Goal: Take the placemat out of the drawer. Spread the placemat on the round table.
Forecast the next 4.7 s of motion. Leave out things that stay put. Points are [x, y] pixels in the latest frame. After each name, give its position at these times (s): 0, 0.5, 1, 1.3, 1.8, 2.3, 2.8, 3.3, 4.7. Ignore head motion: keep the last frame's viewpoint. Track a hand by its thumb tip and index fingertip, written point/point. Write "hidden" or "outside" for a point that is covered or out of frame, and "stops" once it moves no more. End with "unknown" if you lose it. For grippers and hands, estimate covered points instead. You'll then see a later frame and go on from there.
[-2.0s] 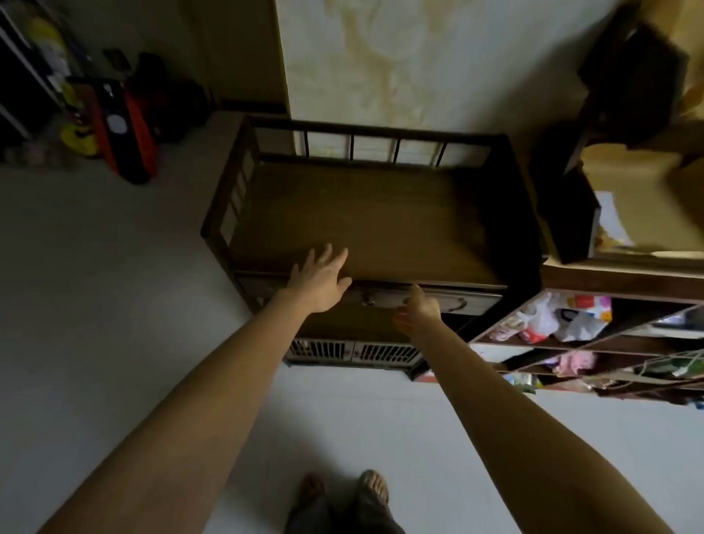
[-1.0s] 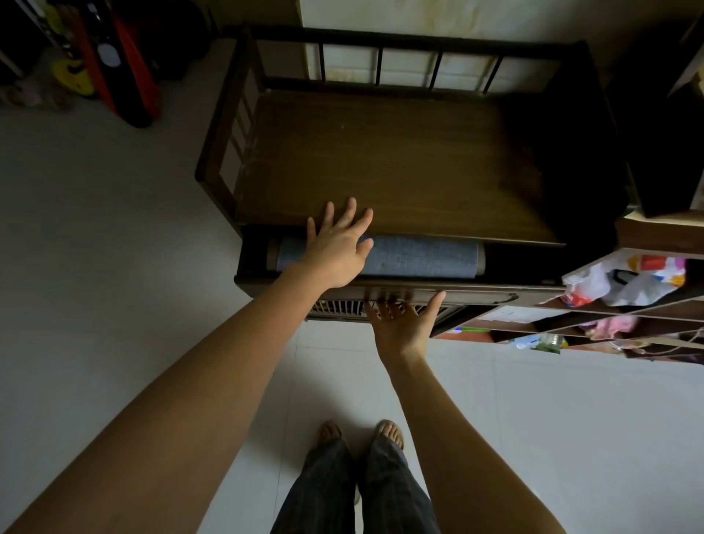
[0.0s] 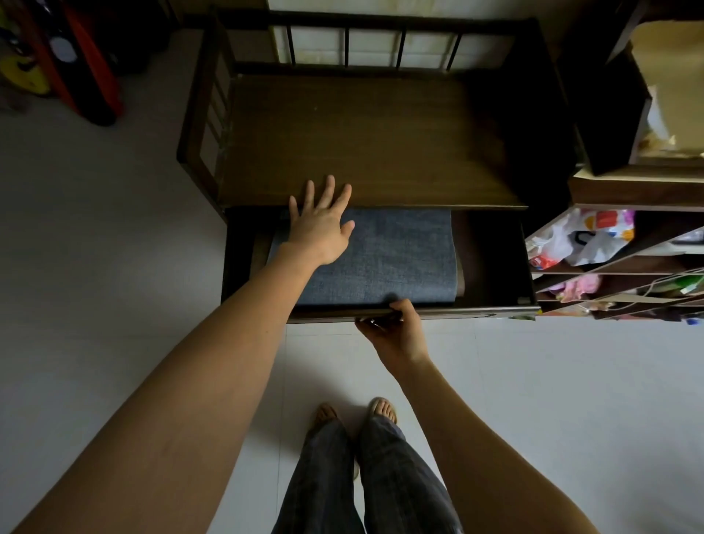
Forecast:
stack of grey and brown placemats: [365, 257] [365, 257] [365, 257] [381, 246] [373, 253] [415, 292] [493, 344] hidden hidden
left hand: [351, 218]/[347, 182] [362, 223]/[349, 182] [364, 225]/[348, 182] [368, 230]/[349, 184] [366, 312]/[362, 233] [368, 280]/[375, 253] [390, 253]/[398, 242] outside unknown
right hand: [383, 305]/[385, 309] [469, 261]/[469, 269] [422, 256]/[437, 269] [422, 258]/[433, 264] [426, 247]/[440, 251] [498, 201]/[503, 228] [513, 290]/[523, 193] unknown

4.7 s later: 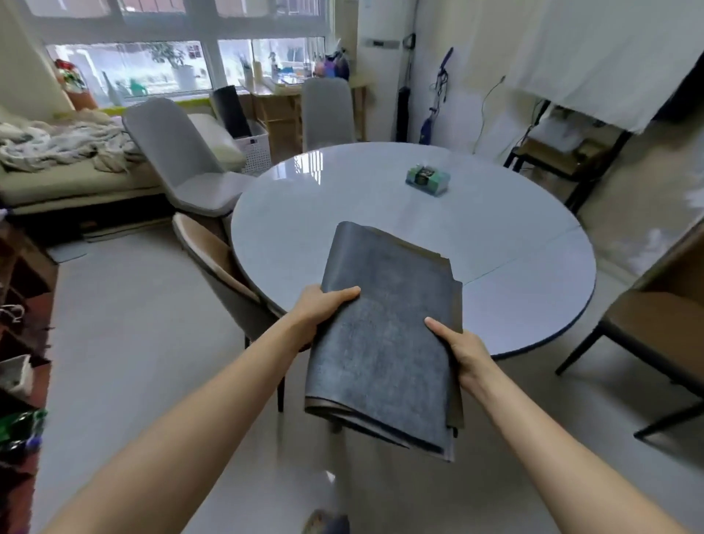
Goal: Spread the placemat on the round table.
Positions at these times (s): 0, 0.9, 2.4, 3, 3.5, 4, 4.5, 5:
stack of grey and brown placemats: [387, 330] [480, 268] [465, 268] [429, 267] [423, 270] [416, 275] stops
blue-grey placemat: hidden hidden [474, 255] [436, 255] [434, 259] [434, 259] [442, 236] [499, 217]
left hand: [364, 289]/[354, 298] [459, 242]/[449, 252] [443, 219]/[439, 225] [387, 237]/[375, 240] [424, 287]/[405, 256] [412, 287]/[411, 284] [420, 249]/[419, 253] [490, 242]/[491, 244]
right hand: [420, 318]/[423, 324] [492, 241]/[499, 244] [500, 254]/[496, 253] [488, 238]/[483, 238] [463, 283]/[458, 256] [469, 282]/[457, 273] [490, 256]/[475, 257] [538, 230]/[524, 231]

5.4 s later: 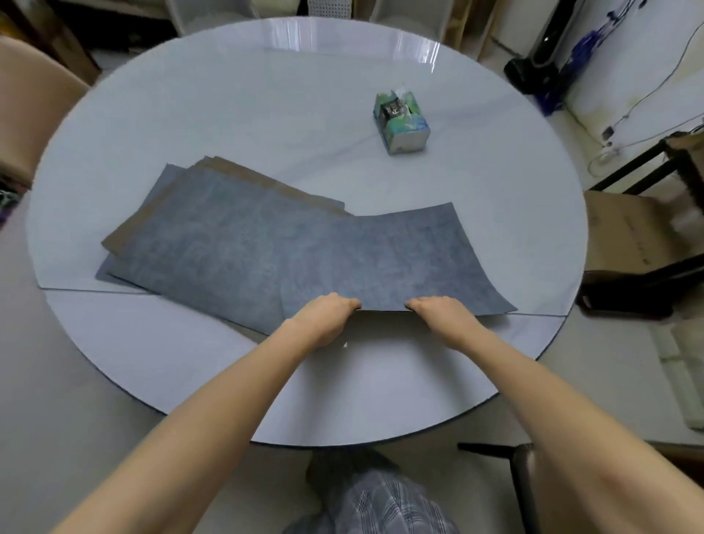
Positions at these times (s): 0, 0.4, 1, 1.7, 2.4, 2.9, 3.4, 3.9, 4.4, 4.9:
blue-grey placemat: [385, 262] [428, 315] [482, 294] [480, 297] [482, 298] [479, 295] [467, 287] [471, 280] [472, 279] [461, 287]
left hand: [334, 309]/[355, 307] [376, 378]/[401, 357] [445, 370]/[456, 337] [477, 386]/[459, 349] [465, 403]/[464, 345] [497, 337]/[473, 313] [547, 316]/[505, 264] [545, 307]/[502, 258] [529, 296]/[491, 256] [479, 271]/[456, 249]
right hand: [434, 314]/[412, 305] [484, 354]/[452, 336] [530, 332]/[490, 315] [533, 336]/[510, 326] [536, 333]/[520, 330] [558, 307]/[558, 298] [570, 285]/[570, 285] [563, 279]/[570, 275] [553, 264]/[555, 247] [525, 259]/[528, 234]

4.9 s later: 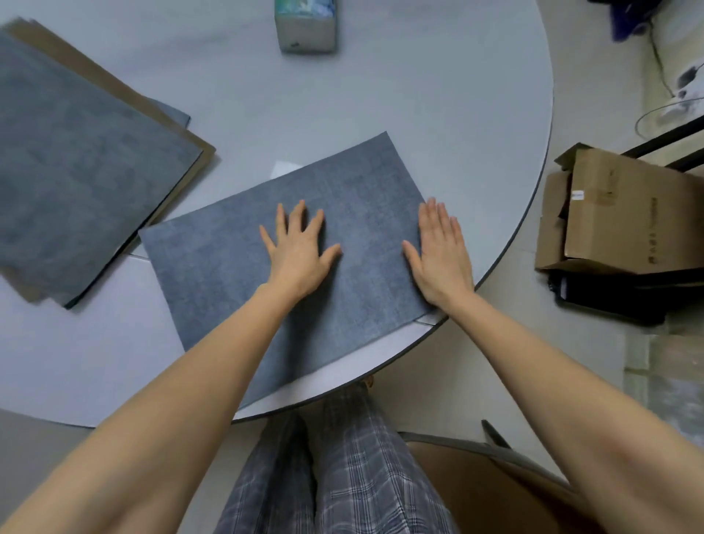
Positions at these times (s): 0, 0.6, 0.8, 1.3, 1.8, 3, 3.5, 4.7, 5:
grey placemat: [73, 165] [73, 165] [73, 165] [73, 165] [73, 165] [73, 165] [73, 165] [74, 148] [46, 121]
left hand: [338, 245]/[320, 208] [302, 221]/[291, 186] [263, 228]/[250, 195] [209, 265]/[197, 220] [125, 248]/[107, 210] [216, 366]/[199, 313] [195, 404]/[205, 343] outside outside
right hand: [408, 241]/[427, 205] [369, 163]/[389, 135] [306, 212]/[315, 175] [241, 282]/[253, 243] [209, 282]/[230, 246] [226, 280]/[236, 256] [251, 325]/[260, 284] [14, 233]/[38, 205] [24, 182]/outside

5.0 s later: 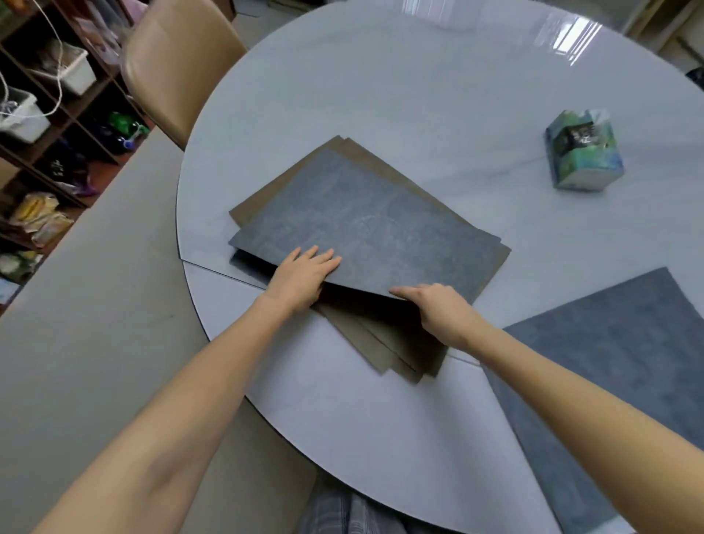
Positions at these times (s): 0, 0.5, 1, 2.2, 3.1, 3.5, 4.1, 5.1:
grey placemat: [365, 231] [691, 214] outside outside outside outside outside outside
left hand: [319, 277]/[339, 251] [663, 238]/[691, 209] outside outside outside outside outside outside
right hand: [430, 304]/[391, 282] outside outside outside outside outside outside outside

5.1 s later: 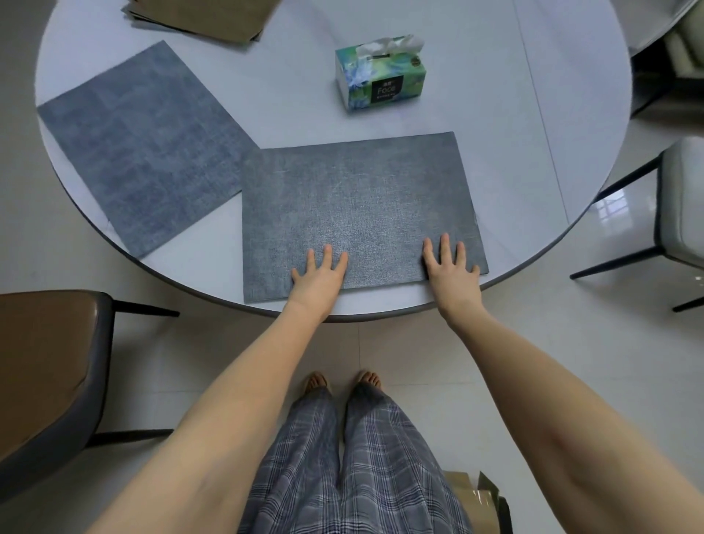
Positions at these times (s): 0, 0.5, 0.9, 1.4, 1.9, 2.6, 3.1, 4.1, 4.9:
left hand: [315, 284]/[341, 248] [315, 287]/[343, 252] [322, 290]/[343, 254] [349, 277]/[344, 253] [359, 266]/[339, 253] [379, 192]/[369, 162] [357, 179]/[356, 156] [296, 244]/[276, 214] [193, 148]/[197, 153]
right hand: [447, 281]/[430, 239] [449, 287]/[433, 244] [451, 293]/[433, 243] [427, 270]/[424, 238] [450, 258]/[462, 231] [449, 160]/[463, 136] [420, 151]/[444, 132] [329, 207]/[341, 181] [289, 134]/[298, 140]

